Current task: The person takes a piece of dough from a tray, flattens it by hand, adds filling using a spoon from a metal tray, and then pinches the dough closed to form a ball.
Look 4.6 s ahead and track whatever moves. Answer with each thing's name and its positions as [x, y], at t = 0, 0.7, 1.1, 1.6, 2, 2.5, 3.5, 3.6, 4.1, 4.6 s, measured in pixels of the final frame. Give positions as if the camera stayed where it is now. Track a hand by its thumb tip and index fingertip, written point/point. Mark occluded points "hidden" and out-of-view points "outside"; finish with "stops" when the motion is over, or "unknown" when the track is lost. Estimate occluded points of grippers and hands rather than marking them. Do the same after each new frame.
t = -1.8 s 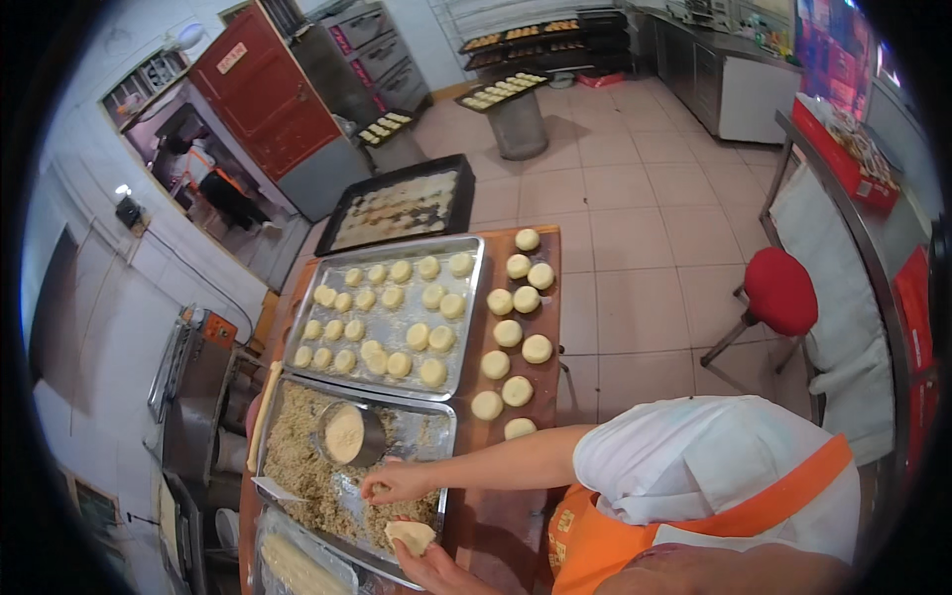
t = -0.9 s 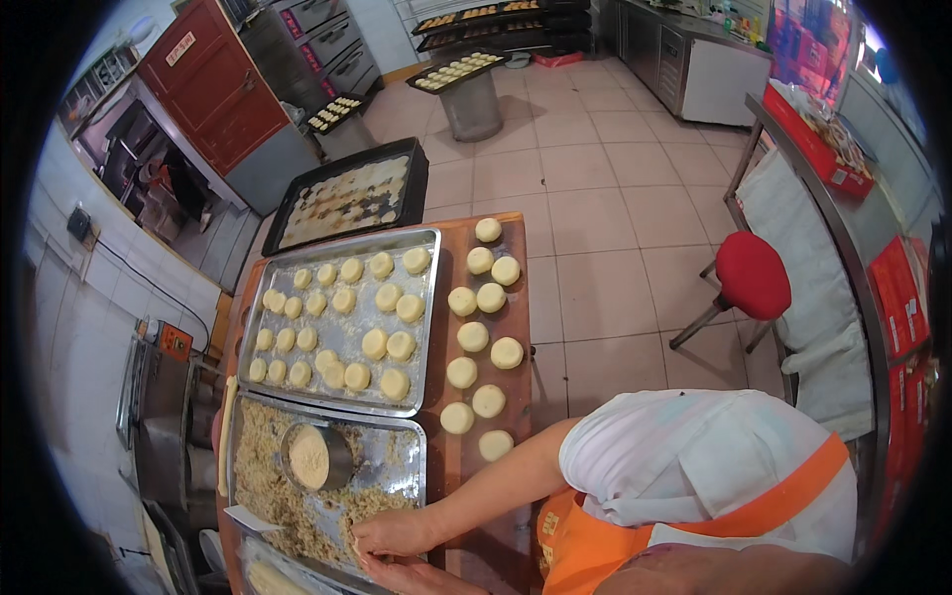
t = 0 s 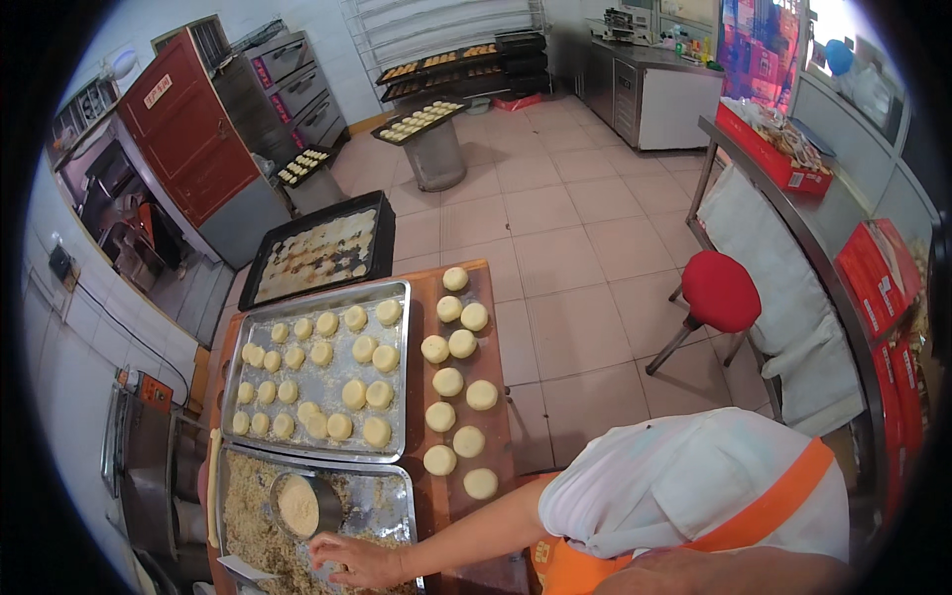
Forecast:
round filled dough bun: hidden hidden outside [355, 585] outside outside outside outside outside outside
left hand: [333, 568]/[333, 557] [331, 566]/[332, 553] outside/[334, 592] [337, 594]/[336, 581] outside outside outside outside outside outside
right hand: [326, 575]/[331, 574] outside/[327, 592] outside [353, 585]/[327, 582] outside outside outside outside outside outside

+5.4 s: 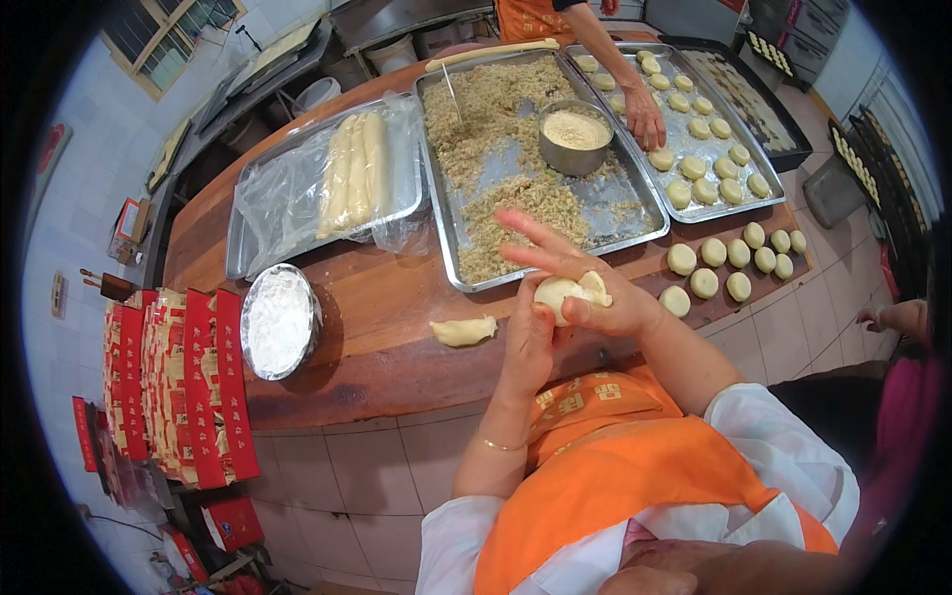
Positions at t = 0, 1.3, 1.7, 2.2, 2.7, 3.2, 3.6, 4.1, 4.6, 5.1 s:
round filled dough bun: [565, 296] [575, 320] [574, 319] [557, 310] [531, 316] [556, 337] stops
tiny dough scrap: hidden hidden hidden [583, 287] hidden hidden hidden [601, 309] stops
left hand: [530, 299]/[558, 275] [551, 325]/[555, 276] [544, 323]/[568, 279] [519, 290]/[552, 282] [507, 300]/[542, 288] [571, 336]/[567, 305] [556, 349]/[553, 318] [545, 284]/[521, 243] [542, 293]/[527, 246] [551, 332]/[527, 290]
right hand: [570, 278]/[512, 284] [581, 297]/[519, 325] [585, 296]/[527, 325] [551, 309]/[559, 283] [571, 305]/[571, 295] [584, 331]/[553, 318] [580, 327]/[569, 314] [615, 307]/[610, 295] [621, 293]/[615, 284] [634, 312]/[628, 306]

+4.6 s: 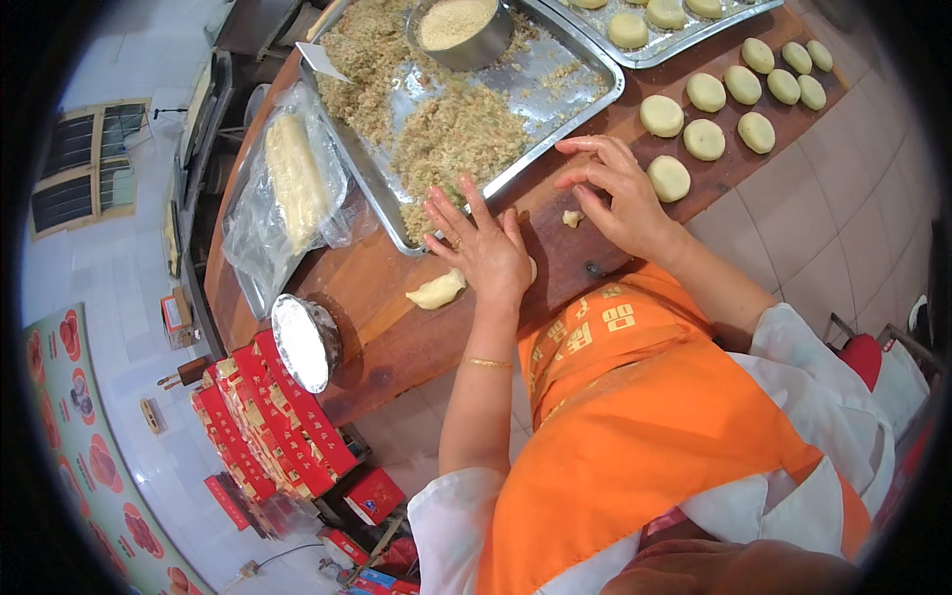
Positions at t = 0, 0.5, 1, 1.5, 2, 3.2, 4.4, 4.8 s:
round filled dough bun: [530, 269] [517, 257] [509, 254] [578, 245] [619, 135] stops
larger piece of dough: [436, 290] [436, 290] [436, 290] [436, 290] [433, 290] [436, 342] [424, 333] [423, 361]
left hand: [507, 212]/[461, 176] [530, 256]/[480, 223] [490, 256]/[503, 234] [563, 251]/[551, 223] [476, 281]/[450, 257] [502, 287]/[472, 258] [429, 282]/[421, 287] [432, 306]/[413, 307]
right hand: [585, 191]/[570, 185] [607, 212]/[594, 209] [556, 278]/[523, 245] [595, 267]/[566, 224] [619, 166]/[613, 145] [495, 327]/[477, 304] [509, 284]/[461, 269] [578, 226]/[554, 219]

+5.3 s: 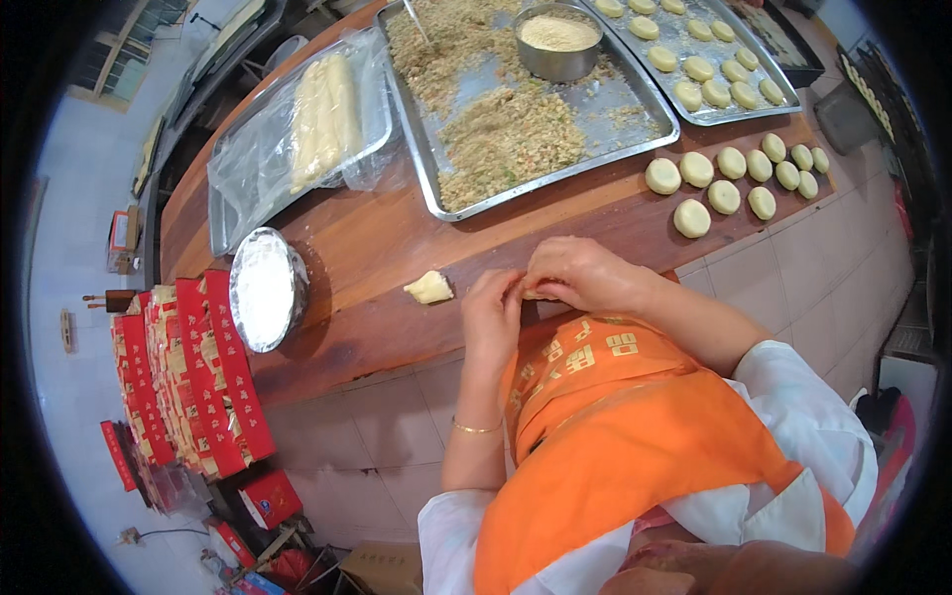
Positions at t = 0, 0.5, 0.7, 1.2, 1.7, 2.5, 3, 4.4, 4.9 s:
larger piece of dough: [522, 284] [522, 284] [522, 284] [522, 284] [518, 297] [568, 262] hidden [525, 242] [495, 223]
small lump of dough: [428, 287] [444, 289] [484, 284] [478, 296] [434, 301] [429, 310] stops
left hand: [518, 284]/[517, 272] [452, 300]/[433, 275] [493, 296]/[473, 270] [498, 281]/[495, 274] [437, 294]/[433, 287] [565, 232]/[561, 180] [572, 248]/[573, 191] [523, 244]/[536, 230] [501, 218]/[516, 195]
right hand: [539, 290]/[534, 279] [520, 275]/[508, 255] [495, 293]/[478, 266] [508, 286]/[495, 272] [529, 289]/[518, 277] [613, 178]/[601, 156] [641, 155]/[628, 133] [514, 154]/[518, 133] [523, 82]/[519, 107]

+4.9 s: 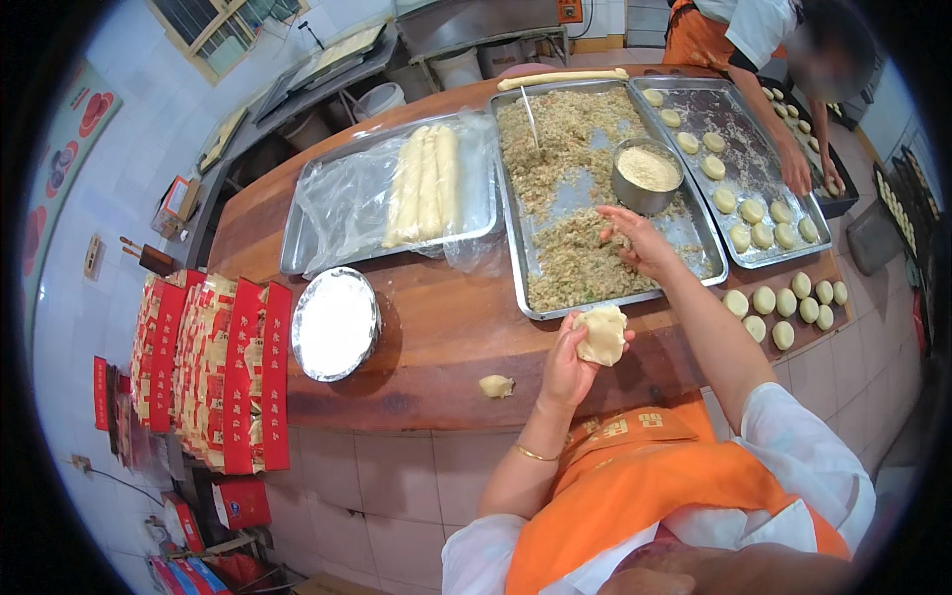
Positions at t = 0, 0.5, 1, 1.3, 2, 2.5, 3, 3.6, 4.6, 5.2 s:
larger piece of dough: [601, 335] [592, 325] [583, 298] [585, 270] [583, 249] [581, 253] [588, 257] [579, 267] [585, 258] [583, 259]
left hand: [582, 323]/[596, 307] [577, 317]/[589, 297] [570, 285]/[586, 273] [571, 256]/[579, 248] [579, 246]/[584, 240] [580, 248]/[582, 236] [563, 234]/[592, 234] [542, 235]/[564, 243] [554, 241]/[577, 233] [561, 241]/[580, 237]
right hand: [617, 207]/[608, 228] [622, 199]/[606, 220] [625, 195]/[620, 226] [611, 215]/[597, 219] [598, 257]/[596, 245] [596, 272]/[590, 254] [598, 266]/[593, 257] [576, 264]/[564, 242] [599, 239]/[589, 211] [586, 269]/[567, 237]

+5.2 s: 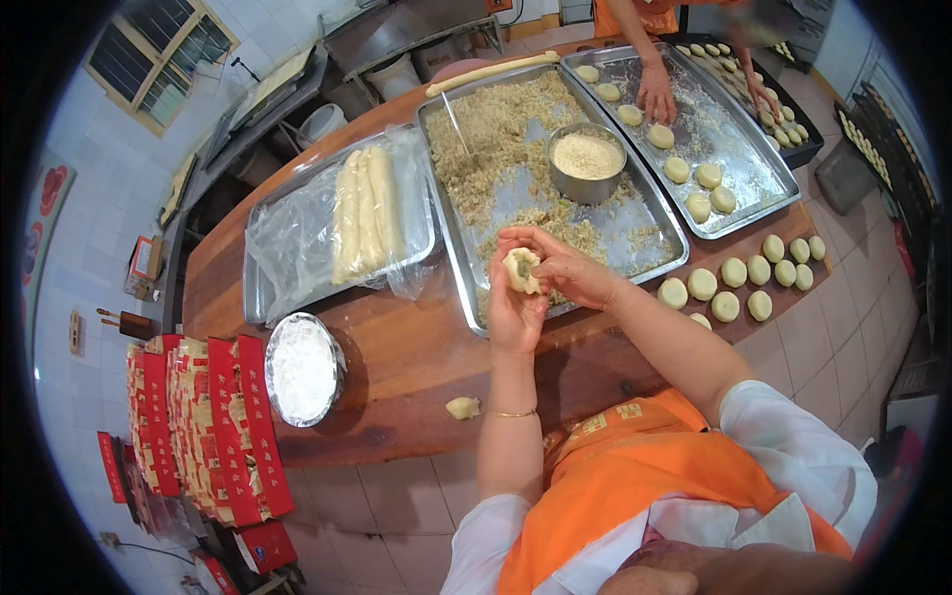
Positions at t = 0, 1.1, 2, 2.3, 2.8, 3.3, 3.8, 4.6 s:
larger piece of dough: [522, 269] [544, 276] [559, 276] [559, 284] [560, 284] [562, 277] [562, 288] [542, 299]
left hand: [493, 256]/[515, 246] [506, 269]/[541, 248] [523, 271]/[540, 245] [521, 282]/[539, 248] [525, 287]/[555, 265] [549, 290]/[552, 253] [547, 303]/[559, 269] [525, 295]/[543, 276]
right hand: [526, 280]/[501, 248] [527, 277]/[505, 244] [537, 266]/[513, 275] [541, 276]/[506, 273] [549, 269]/[511, 282] [564, 246]/[524, 276] [566, 264]/[513, 283] [536, 287]/[540, 279]

